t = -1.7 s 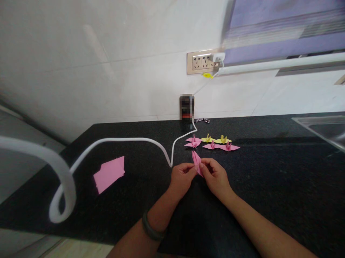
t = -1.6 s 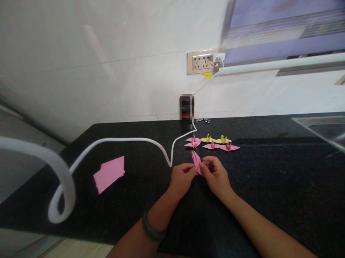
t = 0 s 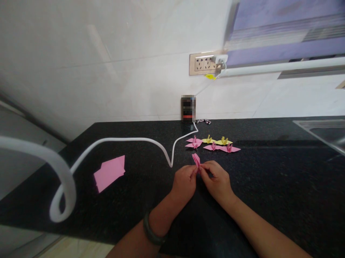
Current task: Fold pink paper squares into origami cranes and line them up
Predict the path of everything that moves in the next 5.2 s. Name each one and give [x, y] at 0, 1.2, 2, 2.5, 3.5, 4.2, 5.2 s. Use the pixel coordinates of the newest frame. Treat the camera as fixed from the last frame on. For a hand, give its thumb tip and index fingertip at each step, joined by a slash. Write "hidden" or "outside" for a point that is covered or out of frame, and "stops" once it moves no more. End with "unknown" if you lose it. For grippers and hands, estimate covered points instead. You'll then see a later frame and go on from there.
left hand: [196, 170]/[202, 169] [196, 171]/[201, 169] [197, 172]/[201, 171] [195, 168]/[197, 166] [194, 167]/[195, 165] [195, 166]/[197, 173] [194, 164]/[197, 169]

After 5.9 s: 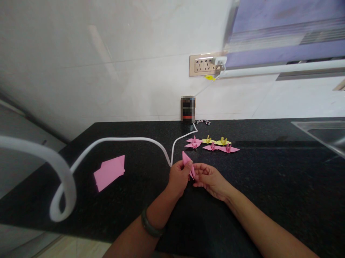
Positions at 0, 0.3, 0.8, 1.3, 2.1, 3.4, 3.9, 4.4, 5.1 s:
pink origami crane: [189, 164] [186, 162] [191, 165] [190, 165] [193, 167] [197, 166] stops
left hand: [191, 162]/[192, 168] [188, 160]/[190, 166] [193, 165]/[193, 174] [192, 164]/[192, 169] [195, 165]/[198, 172] [199, 168]/[197, 177] [197, 167]/[194, 163] [199, 169]/[195, 164] [197, 169]/[197, 166]
right hand: [195, 178]/[192, 169] [196, 172]/[193, 172] [194, 172]/[192, 177] [195, 172]/[195, 178] [194, 175]/[196, 181] [208, 160]/[205, 163] [200, 168]/[200, 167] [203, 171]/[203, 169] [201, 169]/[201, 162]

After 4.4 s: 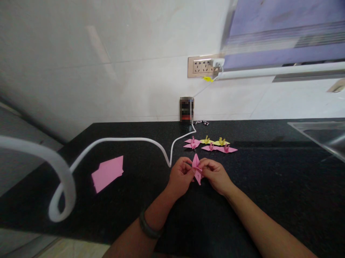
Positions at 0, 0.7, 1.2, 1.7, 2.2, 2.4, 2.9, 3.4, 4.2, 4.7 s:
left hand: [197, 169]/[193, 164] [195, 169]/[196, 166] [201, 172]/[202, 170] [195, 166]/[198, 169] [196, 168]/[199, 175] [197, 167]/[197, 166] [196, 169]/[194, 168] [196, 167]/[198, 166] [198, 168]/[199, 171] [194, 166]/[195, 176]
right hand: [201, 171]/[201, 169] [199, 169]/[199, 163] [200, 168]/[204, 155] [201, 168]/[201, 170] [201, 168]/[201, 169] [200, 168]/[200, 168] [200, 170]/[200, 168] [201, 168]/[198, 166] [201, 167]/[200, 171] [200, 168]/[198, 169]

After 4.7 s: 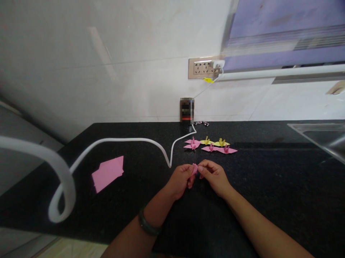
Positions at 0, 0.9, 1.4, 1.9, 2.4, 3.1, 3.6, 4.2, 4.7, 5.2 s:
left hand: [194, 166]/[195, 176] [196, 168]/[198, 168] [193, 167]/[195, 169] [194, 169]/[196, 170] [195, 168]/[196, 169] [195, 169]/[196, 168] [191, 168]/[196, 167] [192, 171]/[197, 167] [197, 169]/[197, 167] [195, 170]/[194, 164]

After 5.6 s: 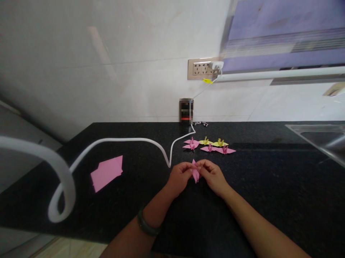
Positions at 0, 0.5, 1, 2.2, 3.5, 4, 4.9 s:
right hand: [199, 168]/[196, 167] [197, 169]/[193, 166] [199, 167]/[201, 159] [198, 168]/[197, 160] [199, 168]/[197, 161] [199, 167]/[197, 168] [201, 170]/[195, 167]

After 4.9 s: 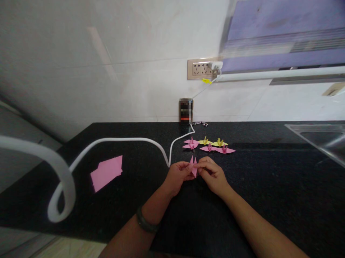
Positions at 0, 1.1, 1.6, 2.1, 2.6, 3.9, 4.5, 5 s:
right hand: [201, 170]/[194, 167] [196, 169]/[195, 167] [196, 170]/[196, 169] [196, 169]/[197, 169] [196, 169]/[195, 173] [199, 168]/[199, 174] [196, 168]/[192, 166] [196, 169]/[200, 178]

